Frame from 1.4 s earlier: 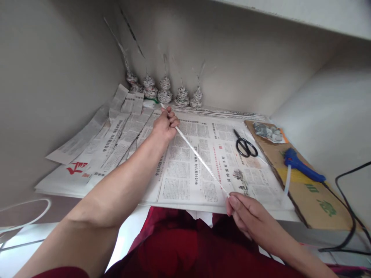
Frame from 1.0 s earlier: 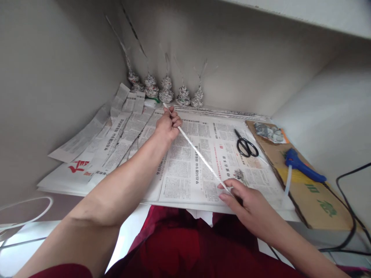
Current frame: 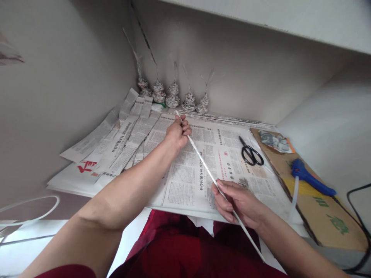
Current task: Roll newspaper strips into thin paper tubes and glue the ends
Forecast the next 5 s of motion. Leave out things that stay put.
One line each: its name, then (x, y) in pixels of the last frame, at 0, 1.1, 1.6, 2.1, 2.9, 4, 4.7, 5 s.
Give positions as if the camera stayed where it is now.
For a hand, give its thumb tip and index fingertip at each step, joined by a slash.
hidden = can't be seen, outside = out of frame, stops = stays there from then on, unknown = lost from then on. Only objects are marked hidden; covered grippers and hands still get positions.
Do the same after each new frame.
thin rolled newspaper tube: (216, 183) (214, 177) (216, 178) (218, 172) (216, 178) (211, 174) (218, 174) (219, 173)
left hand: (179, 115)/(185, 117) (181, 116)/(186, 118) (184, 116)/(188, 118) (182, 115)/(186, 118) (183, 116)/(187, 119) (182, 117)/(187, 120) (193, 119)/(197, 124) (195, 120)/(199, 125)
right hand: (219, 178)/(215, 192) (210, 168)/(208, 179) (211, 160)/(208, 173) (206, 163)/(210, 170) (212, 164)/(210, 178) (196, 147)/(195, 155) (207, 142)/(201, 153) (207, 141)/(201, 151)

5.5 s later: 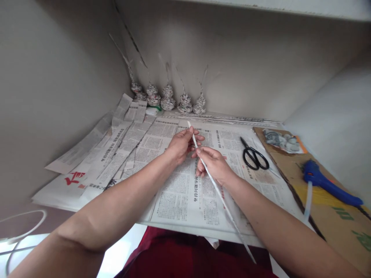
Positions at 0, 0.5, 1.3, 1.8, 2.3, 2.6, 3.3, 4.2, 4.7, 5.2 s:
thin rolled newspaper tube: (215, 185) (217, 186) (211, 187) (216, 188) (221, 190) (224, 190) (228, 191) stops
left hand: (194, 127)/(197, 133) (189, 126)/(194, 132) (177, 123)/(183, 127) (191, 128)/(196, 132) (197, 130)/(200, 134) (200, 131)/(202, 133) (204, 136)/(206, 138) (204, 137)/(204, 138) stops
right hand: (198, 148)/(194, 156) (198, 148)/(194, 155) (190, 157)/(192, 165) (197, 149)/(194, 159) (199, 147)/(199, 156) (203, 145)/(203, 156) (203, 146)/(202, 156) (202, 146)/(202, 155) (204, 144)/(205, 154) (206, 144)/(208, 154)

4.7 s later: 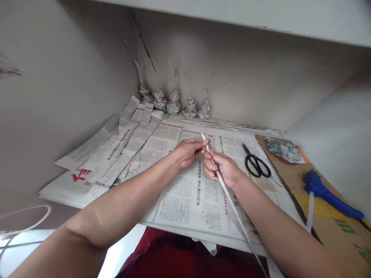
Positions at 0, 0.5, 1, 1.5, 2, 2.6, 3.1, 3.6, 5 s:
thin rolled newspaper tube: (229, 197) (232, 197) (228, 198) (229, 202) (227, 203) (228, 211) (231, 219) stops
blue hot glue gun: (324, 191) (324, 191) (324, 191) (324, 191) (324, 191) (324, 191) (328, 193) hidden (258, 194)
left hand: (209, 142)/(209, 142) (208, 145)/(211, 140) (211, 147)/(212, 144) (216, 156)/(215, 149) (215, 155)/(213, 150) (215, 155)/(213, 149) (219, 159)/(216, 152) (223, 162)/(218, 155) (228, 168)/(224, 160)
right hand: (209, 149)/(210, 158) (211, 149)/(213, 159) (212, 146)/(213, 150) (212, 148)/(215, 153) (213, 148)/(217, 153) (217, 147)/(217, 152) (338, 205)/(337, 190) unknown

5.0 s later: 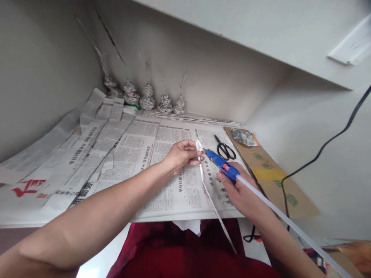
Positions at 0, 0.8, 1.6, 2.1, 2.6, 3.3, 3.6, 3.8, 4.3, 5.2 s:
thin rolled newspaper tube: (209, 196) (214, 200) (211, 196) (212, 198) (217, 205) (216, 198) (216, 197) (217, 198) (220, 197) (220, 196)
blue hot glue gun: (225, 167) (280, 177) (227, 170) (228, 169) (306, 191) (266, 161) stops
right hand: (221, 173)/(222, 171) (271, 181)/(274, 177) (224, 177)/(223, 175) (229, 177)/(228, 174) (302, 194)/(306, 195) (274, 167)/(270, 157) (254, 164)/(251, 160) (204, 176)/(207, 178) (208, 169)/(206, 179) (204, 167)/(203, 174)

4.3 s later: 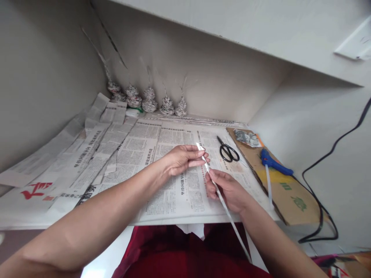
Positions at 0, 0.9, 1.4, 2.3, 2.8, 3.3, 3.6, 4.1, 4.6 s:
thin rolled newspaper tube: (223, 201) (223, 200) (221, 199) (217, 198) (246, 190) (213, 136) hidden hidden hidden
left hand: (204, 153)/(205, 152) (204, 149)/(203, 151) (203, 149)/(203, 151) (198, 142)/(197, 144) (173, 128)/(177, 130) (192, 148)/(190, 150) (193, 153)/(189, 156) (196, 149)/(187, 157) (193, 152)/(192, 155)
right hand: (210, 171)/(208, 181) (206, 170)/(205, 177) (207, 166)/(203, 175) (209, 173)/(206, 187) (238, 177)/(239, 191) (224, 118)/(216, 125) (203, 126)/(201, 131) (200, 141)/(197, 143) (202, 143)/(200, 145)

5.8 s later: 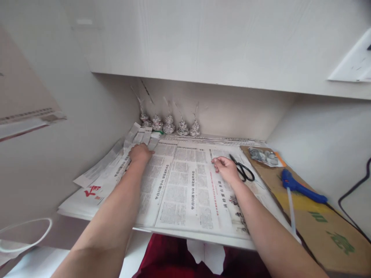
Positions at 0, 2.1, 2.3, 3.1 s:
newspaper strip with colour photo: hidden (160, 170) (166, 169) (149, 169)
left hand: (153, 153)/(145, 149) (175, 157)/(168, 150) (179, 154)/(173, 148) (123, 137)/(142, 142)
right hand: (214, 160)/(213, 163) (245, 154)/(261, 150) (219, 159)/(224, 158) (218, 148)/(219, 155)

